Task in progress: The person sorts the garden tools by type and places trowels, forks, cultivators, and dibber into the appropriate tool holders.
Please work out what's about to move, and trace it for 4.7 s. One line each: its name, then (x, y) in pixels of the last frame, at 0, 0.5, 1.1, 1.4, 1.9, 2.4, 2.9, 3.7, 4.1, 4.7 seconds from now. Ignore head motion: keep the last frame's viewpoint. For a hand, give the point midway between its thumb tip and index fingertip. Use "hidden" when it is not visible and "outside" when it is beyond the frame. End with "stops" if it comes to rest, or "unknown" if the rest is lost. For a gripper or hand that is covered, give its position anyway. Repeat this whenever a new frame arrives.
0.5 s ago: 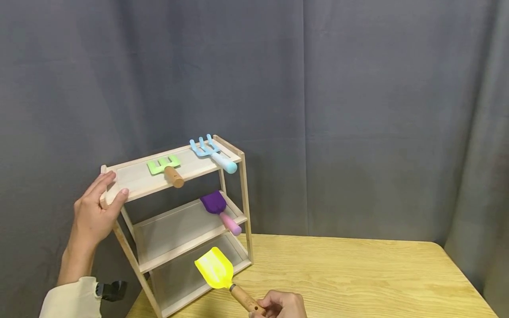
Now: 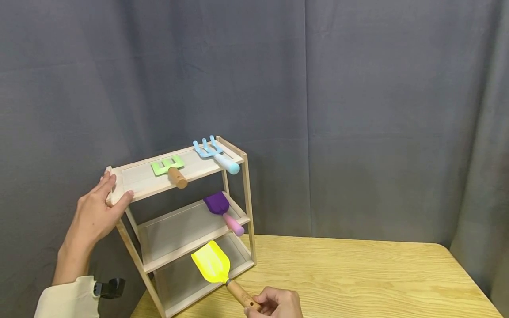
yellow trowel with wooden handle: (222, 276) (219, 265) (215, 252) (210, 246) (207, 234) (207, 227) (201, 223) (199, 225) (196, 224) (195, 224)
right hand: (251, 298) (245, 288) (236, 275) (232, 269) (226, 255) (224, 246) (217, 241) (211, 240) (210, 237) (208, 235)

